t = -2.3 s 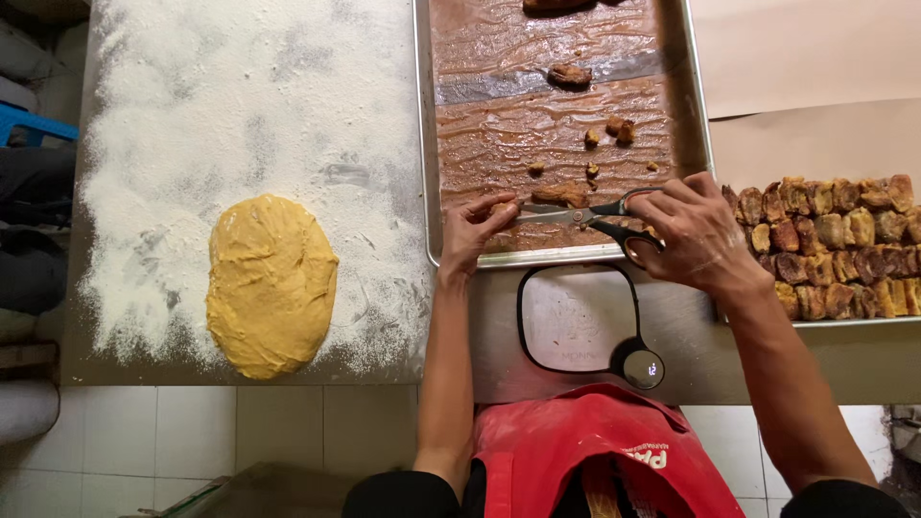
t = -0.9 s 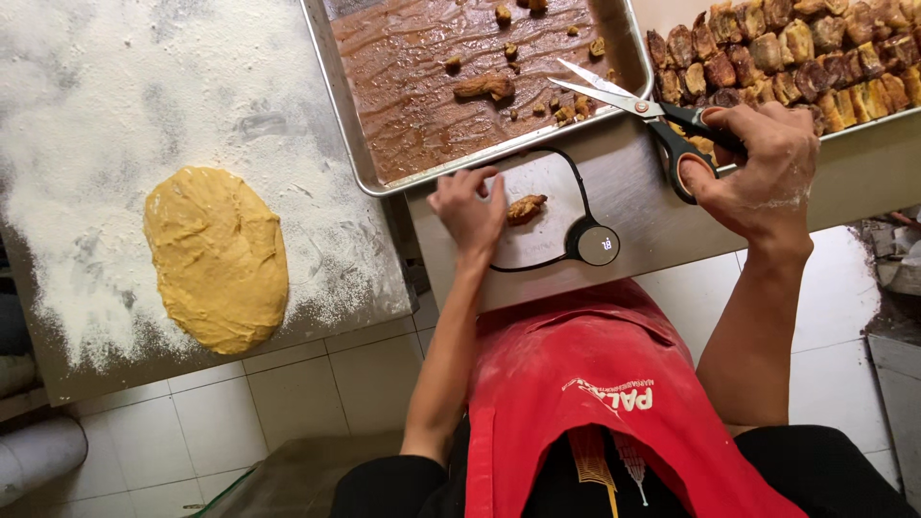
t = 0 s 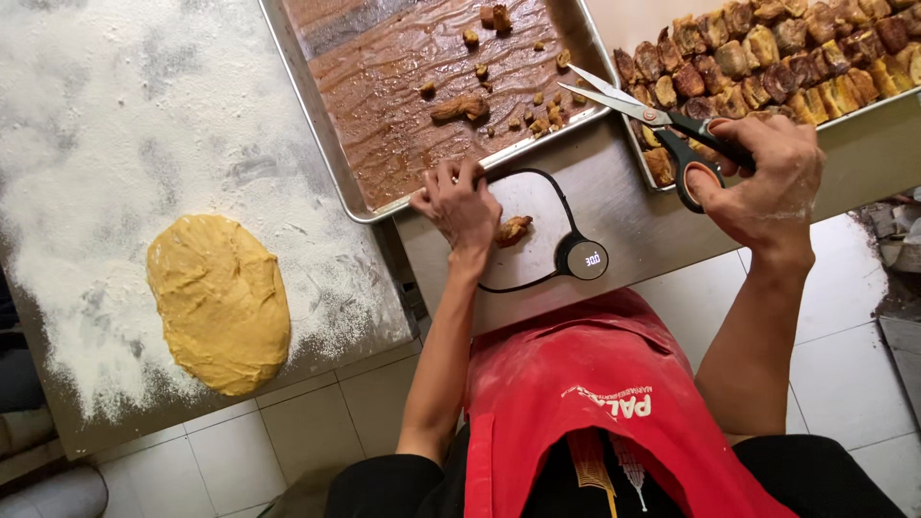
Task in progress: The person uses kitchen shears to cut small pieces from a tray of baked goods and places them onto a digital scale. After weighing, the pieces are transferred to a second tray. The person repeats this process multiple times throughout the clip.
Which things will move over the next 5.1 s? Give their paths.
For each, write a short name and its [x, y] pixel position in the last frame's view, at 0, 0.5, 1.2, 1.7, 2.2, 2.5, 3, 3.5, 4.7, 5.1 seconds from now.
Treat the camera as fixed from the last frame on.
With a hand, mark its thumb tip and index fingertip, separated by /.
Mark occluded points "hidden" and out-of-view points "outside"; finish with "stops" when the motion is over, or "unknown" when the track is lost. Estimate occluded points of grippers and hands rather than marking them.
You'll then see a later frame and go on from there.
black-handled kitchen shears: [652, 117] [653, 106] [880, 97] outside outside outside [600, 89] [590, 86] [588, 37] [501, 93]
short golden roasted banana piece: [512, 230] [514, 224] [574, 164] outside outside outside stops
dark roasted banana slice: hidden hidden hidden outside outside outside outside outside outside [387, 21]
left hand: [480, 184]/[475, 171] [520, 227]/[502, 208] [574, 173]/[574, 160] outside [775, 11]/outside outside [433, 12]/outside outside outside [401, 41]/[375, 16]
right hand: [702, 177]/[710, 142] [704, 172]/[714, 133] [870, 177]/[917, 151] outside outside outside [630, 138]/[640, 111] [610, 137]/[626, 114] [581, 97]/[601, 88] [536, 153]/[549, 108]

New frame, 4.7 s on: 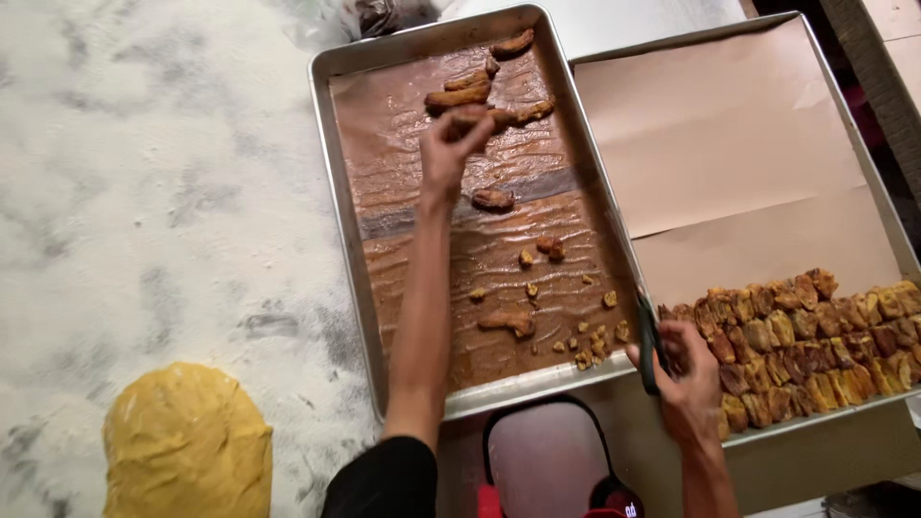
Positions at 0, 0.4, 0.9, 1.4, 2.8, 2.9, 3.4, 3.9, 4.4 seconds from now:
black-handled kitchen shears: [642, 299] [567, 348] [582, 380] [553, 369] [573, 224] [561, 211] [554, 213] [541, 235] [533, 236]
dark roasted banana slice: [469, 121] [470, 264] [504, 331] [493, 337] [462, 333] [451, 337] [446, 312] [465, 306] [439, 314]
stubby brown roasted banana piece: [492, 199] [492, 199] [492, 199] [492, 199] [492, 199] [492, 199] [486, 210] [493, 220] [480, 223]
left hand: [492, 130]/[489, 124] [480, 285]/[456, 251] [504, 347]/[499, 322] [514, 354]/[500, 322] [461, 333]/[460, 320] [452, 337]/[452, 322] [450, 319]/[442, 295] [470, 310]/[458, 289] [443, 319]/[431, 293]
right hand: [634, 355]/[649, 344] [593, 411]/[614, 378] [613, 436]/[632, 411] [573, 426]/[592, 406] [595, 268]/[618, 241] [584, 253]/[604, 223] [586, 245]/[595, 221] [548, 273]/[579, 266] [559, 274]/[579, 258]

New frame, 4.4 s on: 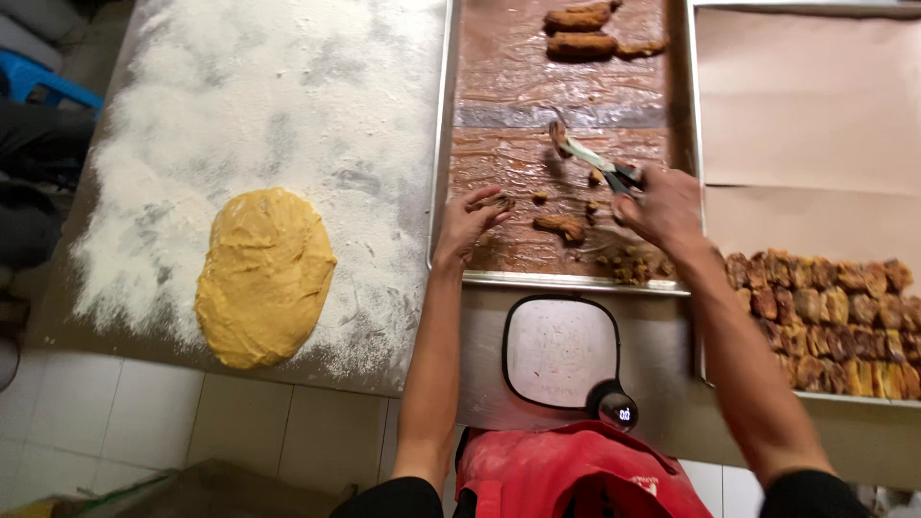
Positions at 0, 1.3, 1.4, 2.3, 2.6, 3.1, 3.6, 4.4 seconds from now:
black-handled kitchen shears: [604, 165] [584, 283] [584, 288] [670, 291] [691, 285] [804, 311] outside outside
dark roasted banana slice: [499, 203] [547, 234] [546, 238] [555, 337] [555, 337] [553, 340] [790, 286] [905, 278]
stubby brown roasted banana piece: [560, 137] [567, 224] [563, 229] hidden hidden hidden hidden hidden
left hand: [501, 212]/[497, 189] [562, 237]/[550, 225] [558, 243]/[544, 229] [522, 338]/[505, 310] [483, 323]/[444, 299] [558, 348]/[563, 331] [791, 297]/[778, 282] [879, 259]/outside
right hand: [619, 207]/[643, 198] [578, 328]/[595, 337] [588, 335]/[599, 344] [675, 344]/[684, 347] [686, 337]/[695, 338] [766, 358]/[795, 370] outside outside

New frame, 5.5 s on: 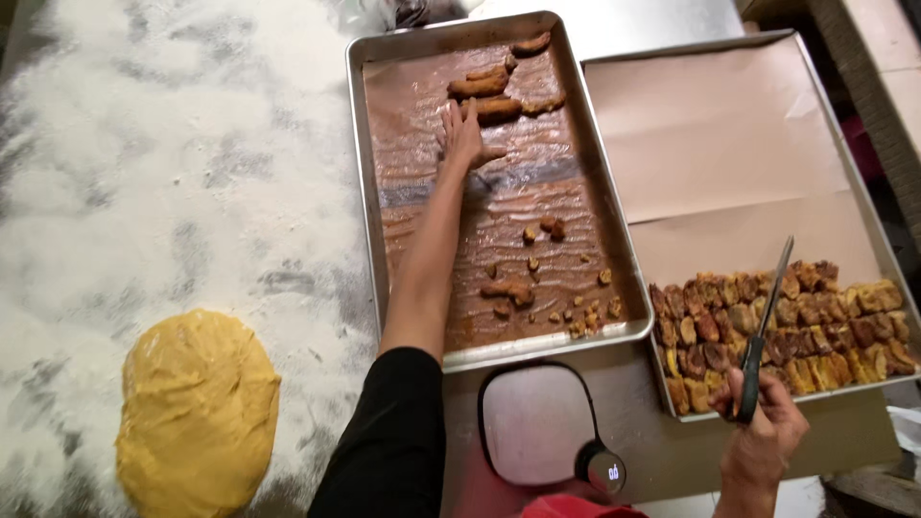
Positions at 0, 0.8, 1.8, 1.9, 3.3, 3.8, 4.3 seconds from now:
black-handled kitchen shears: [758, 335] [724, 314] [719, 316] [714, 318] [595, 317] [615, 363] [591, 377]
thick roasted banana: [494, 109] [504, 227] [501, 252] stops
long roasted banana: [476, 86] [515, 177] [522, 168] stops
long thin roasted banana slice: [486, 73] [490, 115] [480, 136] [480, 136] [480, 136] hidden hidden
flat ragged roasted banana slice: [543, 104] [543, 104] [557, 108] [558, 116] [508, 150] hidden hidden
curved roasted banana slice: [531, 45] [531, 45] [531, 45] [531, 45] [523, 274] [579, 362] [597, 405]
left hand: [513, 155]/[473, 94] [517, 88]/[497, 53] [551, 99]/[570, 85] [560, 122]/[571, 119] [492, 253]/[493, 252] [540, 322]/[529, 295] [556, 368]/[544, 333]
right hand: [738, 376]/[732, 379] [711, 356]/[716, 353] [705, 357]/[711, 354] [702, 359]/[709, 359] [597, 378]/[614, 364] [642, 416]/[664, 386] [621, 428]/[631, 407]

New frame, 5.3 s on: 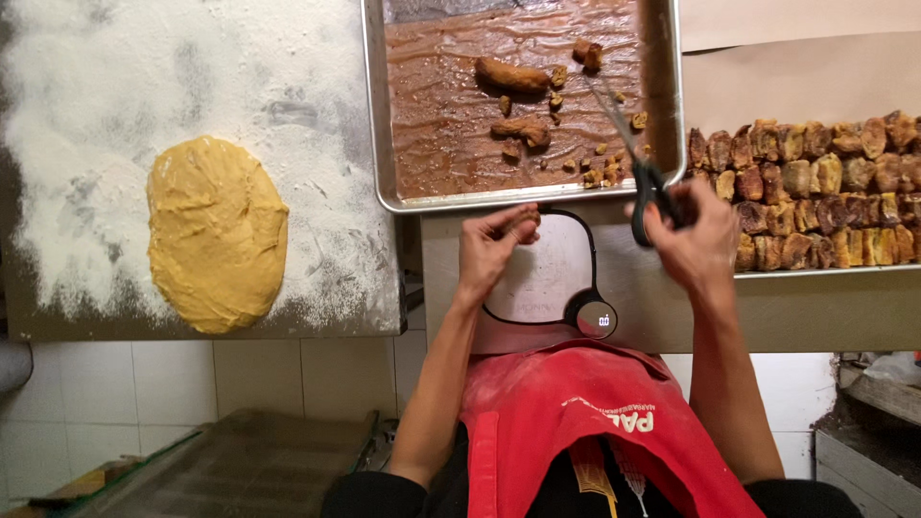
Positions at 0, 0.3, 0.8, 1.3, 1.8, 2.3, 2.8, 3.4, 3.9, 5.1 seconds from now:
black-handled kitchen shears: [636, 158] [639, 100] [635, 125] [610, 185] [600, 192] [628, 182] [637, 187] [647, 186] [719, 214] outside
curved roasted banana slice: [521, 223] [519, 222] [507, 163] [533, 131] [518, 140] [529, 179] [524, 259] [530, 263] [543, 255] outside
small reddish roasted banana chunk: [587, 55] [587, 51] [576, 62] [544, 120] [534, 131] [573, 159] stops
left hand: [538, 229]/[533, 207] [521, 230]/[524, 208] [516, 174]/[512, 149] [537, 135]/[534, 107] [530, 145]/[522, 125] [553, 192]/[546, 174] [548, 277]/[547, 265] [511, 275]/[512, 254] [545, 267]/[552, 250] outside
right hand: [647, 214]/[665, 206] [636, 149]/[679, 137] [653, 169]/[661, 171] [626, 245]/[638, 238] [618, 245]/[624, 239] [637, 230]/[654, 225] [648, 234]/[664, 230] [644, 242]/[673, 237] [714, 274]/[734, 272] outside

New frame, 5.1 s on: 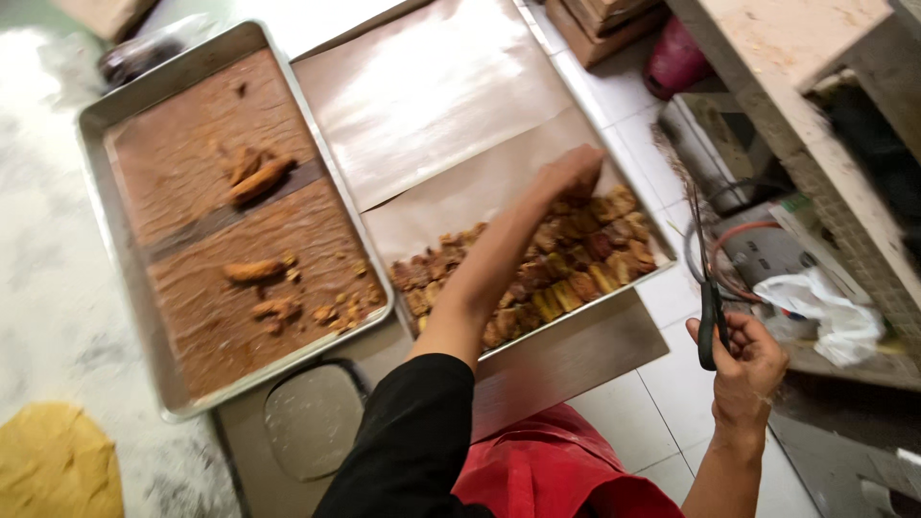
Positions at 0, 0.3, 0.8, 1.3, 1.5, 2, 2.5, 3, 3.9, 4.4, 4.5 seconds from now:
black-handled kitchen shears: [707, 279] [579, 254] [392, 297] [355, 293] [303, 293] [309, 319] [284, 341] [309, 195] [301, 173] [240, 244] [239, 245]
long thin roasted banana slice: hidden hidden [159, 167] [135, 192] [81, 253] [122, 352] [59, 411] [150, 354] [58, 305] outside [28, 327]
short thin roasted banana slice: hidden hidden [266, 149] [266, 149] [266, 149] [266, 149] [266, 149] [266, 149] [219, 172] [168, 278] [175, 275]
left hand: [594, 186]/[601, 176] [485, 174]/[498, 157] [229, 147]/[218, 156] [235, 172]/[225, 157] [214, 230]/[212, 206] [255, 320]/[254, 295] [243, 347]/[248, 325] [246, 327]/[248, 312] [200, 289]/[201, 252] [181, 289]/[197, 262] [200, 282]/[205, 263]
right hand: [693, 329]/[711, 328] [582, 306]/[593, 304] [395, 347]/[406, 341] [356, 348]/[379, 333] [328, 345]/[332, 318] [342, 368]/[346, 345] [311, 388]/[314, 371] [321, 234]/[356, 216] [346, 196]/[339, 177] [279, 238]/[282, 229] [279, 239]/[281, 234]

